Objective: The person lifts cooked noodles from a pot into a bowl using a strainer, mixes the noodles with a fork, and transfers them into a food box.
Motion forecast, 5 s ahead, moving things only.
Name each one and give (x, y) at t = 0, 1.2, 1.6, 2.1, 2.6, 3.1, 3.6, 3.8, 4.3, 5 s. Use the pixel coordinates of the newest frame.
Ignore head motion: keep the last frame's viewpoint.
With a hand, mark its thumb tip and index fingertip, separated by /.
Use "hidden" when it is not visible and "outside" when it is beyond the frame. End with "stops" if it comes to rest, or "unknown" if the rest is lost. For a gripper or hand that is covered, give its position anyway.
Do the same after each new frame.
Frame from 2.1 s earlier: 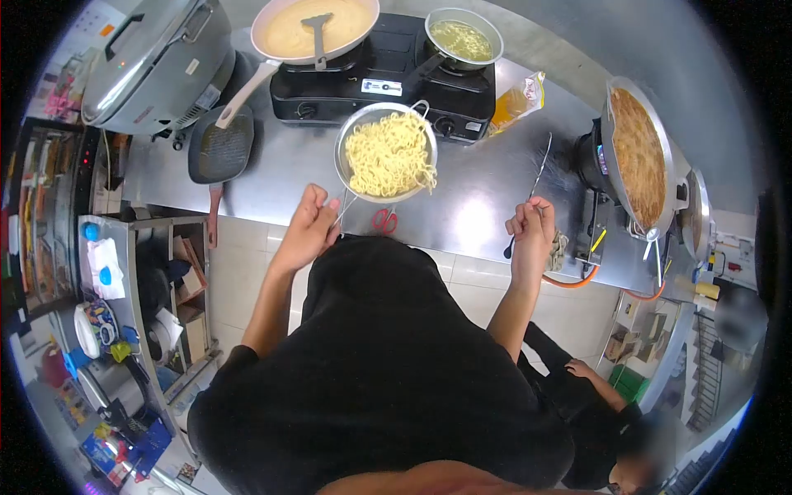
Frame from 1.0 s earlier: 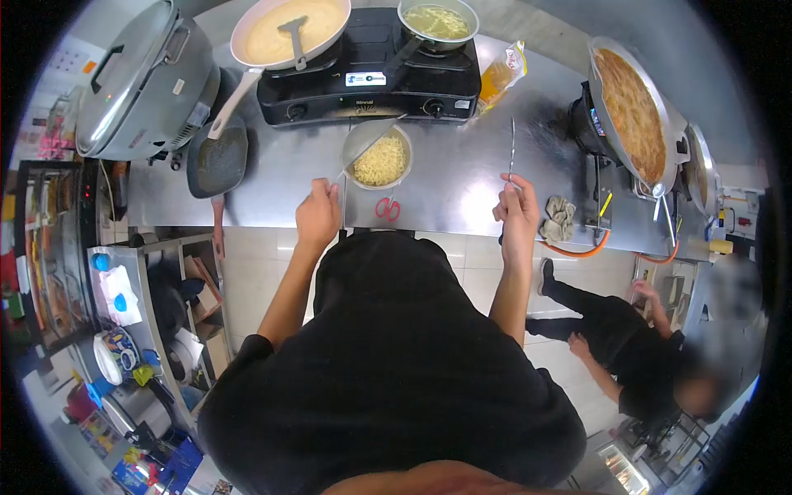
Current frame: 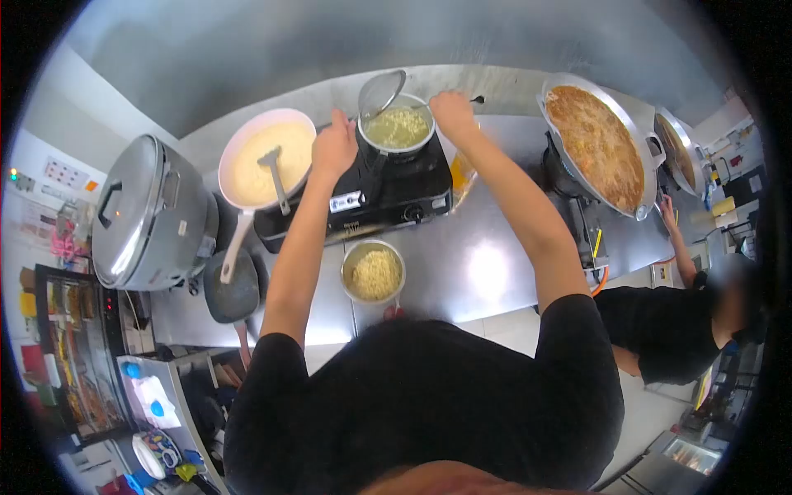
long twisted metal fork: (445, 106) (416, 118) (438, 103) (425, 125) (455, 109) (427, 110) (428, 112) (423, 115) stops
right hand: (441, 110)/(441, 110) (412, 124)/(411, 123) (440, 109)/(440, 108) (419, 132)/(414, 129) (452, 111)/(448, 107) (426, 121)/(421, 120) (435, 111)/(429, 108) (420, 118)/(415, 118) (407, 119)/(402, 117) (422, 116)/(416, 116)

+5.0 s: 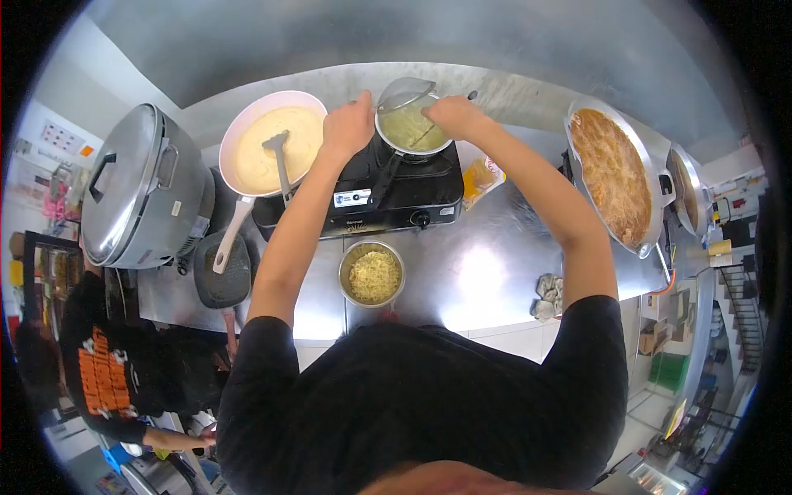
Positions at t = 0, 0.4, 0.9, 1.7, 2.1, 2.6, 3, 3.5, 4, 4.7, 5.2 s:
metal mesh strainer: (405, 94) (404, 94) (403, 95) (405, 96) (408, 109) (409, 114) (407, 116) (408, 118) (411, 121) (406, 116) (396, 91)
long twisted metal fork: (441, 120) (430, 112) (439, 116) (435, 120) (461, 115) (453, 139) (464, 111) (456, 120) (459, 114) (471, 93) (516, 117)
left hand: (373, 110)/(365, 105) (372, 108)/(365, 103) (372, 109)/(364, 102) (375, 113)/(367, 106) (378, 127)/(376, 118) (390, 138)/(393, 128) (387, 130)/(384, 125) (386, 133)/(382, 127) (391, 138)/(385, 128) (382, 133)/(382, 137) (368, 122)/(365, 125)
right hand: (446, 122)/(440, 120) (426, 112)/(426, 112) (435, 120)/(433, 120) (441, 124)/(436, 121) (469, 118)/(467, 116) (452, 144)/(452, 141) (463, 117)/(463, 114) (455, 132)/(452, 128) (458, 123)/(458, 120) (476, 95)/(475, 92) (530, 131)/(531, 126)

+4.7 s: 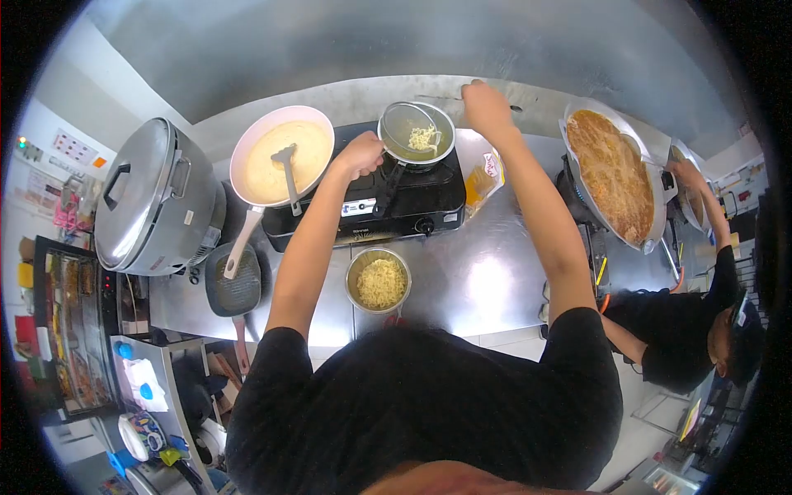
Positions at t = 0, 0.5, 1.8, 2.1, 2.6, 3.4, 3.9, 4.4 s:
metal mesh strainer: (407, 127) (396, 102) (376, 235) (367, 271) (377, 279) (414, 130) (412, 138) (412, 138)
long twisted metal fork: (465, 100) (506, 119) (526, 260) (511, 264) (498, 275) (526, 306) (512, 287) (402, 283)
left hand: (383, 143)/(384, 146) (369, 133)/(367, 136) (341, 309)/(342, 317) (342, 325)/(340, 328) (352, 339)/(348, 337) (397, 166)/(391, 160) (385, 197)/(370, 190) (362, 300)/(353, 299)
right hand: (470, 102)/(469, 99) (521, 131)/(521, 126) (527, 275)/(526, 270) (512, 281)/(511, 271) (500, 294)/(498, 281) (528, 307)/(527, 303) (504, 295)/(504, 291) (396, 281)/(396, 288)

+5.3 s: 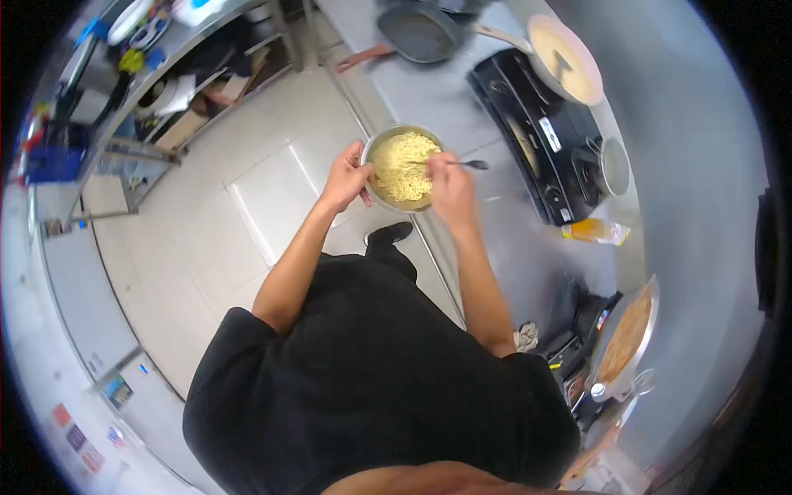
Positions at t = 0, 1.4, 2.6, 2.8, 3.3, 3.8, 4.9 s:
long twisted metal fork: (445, 163) (69, 303) (25, 267) (22, 258) hidden hidden hidden
steel mixing bowl: (403, 168) (84, 313) (34, 277) (29, 261) (22, 219) hidden hidden
left hand: (373, 169)/(371, 164) (89, 329)/(87, 330) (37, 286)/(36, 287) (31, 269)/(30, 270) (23, 225)/(22, 225) unknown
right hand: (437, 161)/(430, 166) (69, 310)/(76, 307) (25, 272)/(28, 270) (22, 263)/(25, 261) unknown

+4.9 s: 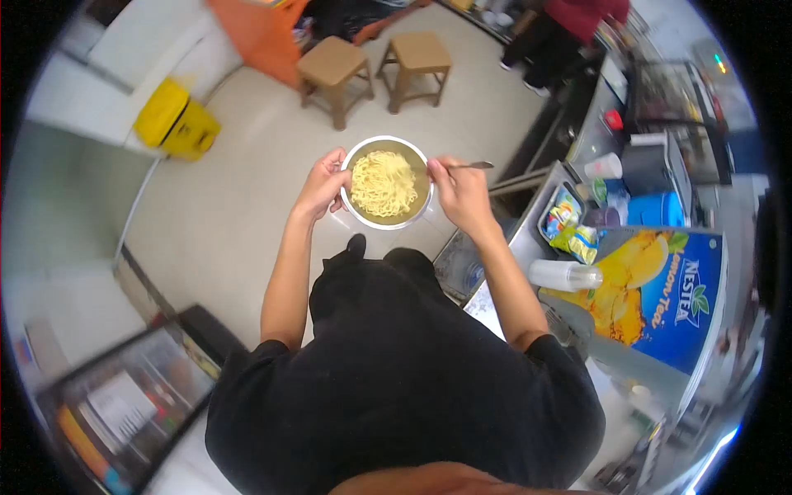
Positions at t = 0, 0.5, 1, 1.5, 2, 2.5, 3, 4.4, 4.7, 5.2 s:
long twisted metal fork: (454, 167) (534, 60) (559, 21) (576, 2) outside (604, 20) (609, 13) (602, 11) (595, 5) (596, 7)
steel mixing bowl: (386, 183) (493, 62) (534, 21) outside (575, 2) (593, 11) (594, 11) (583, 4) stops
left hand: (350, 182)/(349, 172) (471, 49)/(472, 43) (520, 12)/(520, 8) outside outside (583, 3)/(583, 1) (585, 3)/(586, 1) outside outside outside
right hand: (431, 165)/(429, 169) (521, 52)/(518, 59) (551, 14)/(549, 20) outside outside (611, 24)/(606, 21) (606, 10)/(605, 12) (598, 7)/(594, 8) (591, 1)/(590, 3) (593, 3)/(592, 5)

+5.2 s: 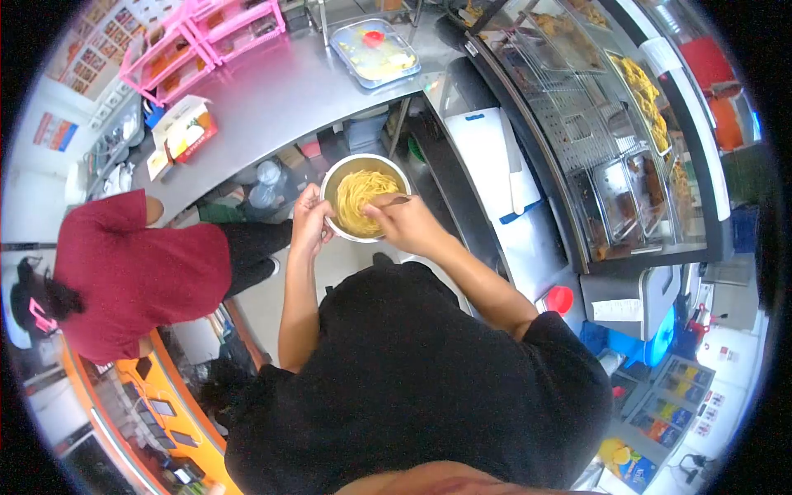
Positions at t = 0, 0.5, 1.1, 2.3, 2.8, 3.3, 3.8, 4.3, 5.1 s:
long twisted metal fork: (386, 205) (402, 169) hidden (410, 76) (419, 45) (427, 18) (390, 27) (375, 42) (352, 64)
steel mixing bowl: (365, 198) (368, 186) (404, 171) (372, 73) (371, 53) (371, 40) (354, 36) (329, 52) (314, 57)
left hand: (332, 209)/(327, 203) (332, 196)/(333, 185) (373, 173)/(367, 164) (343, 72)/(336, 66) (344, 53)/(337, 48) (342, 44)/(338, 38) (333, 43)/(326, 40) (309, 64)/(304, 60) (298, 68)/(299, 73)
right hand: (370, 211)/(374, 212) (385, 177)/(384, 170) (419, 163)/(416, 163) (400, 60)/(406, 75) (375, 35)/(375, 40) (404, 3)/(401, 11) (373, 17)/(375, 23) (358, 35)/(357, 41) (368, 91)/(372, 92)

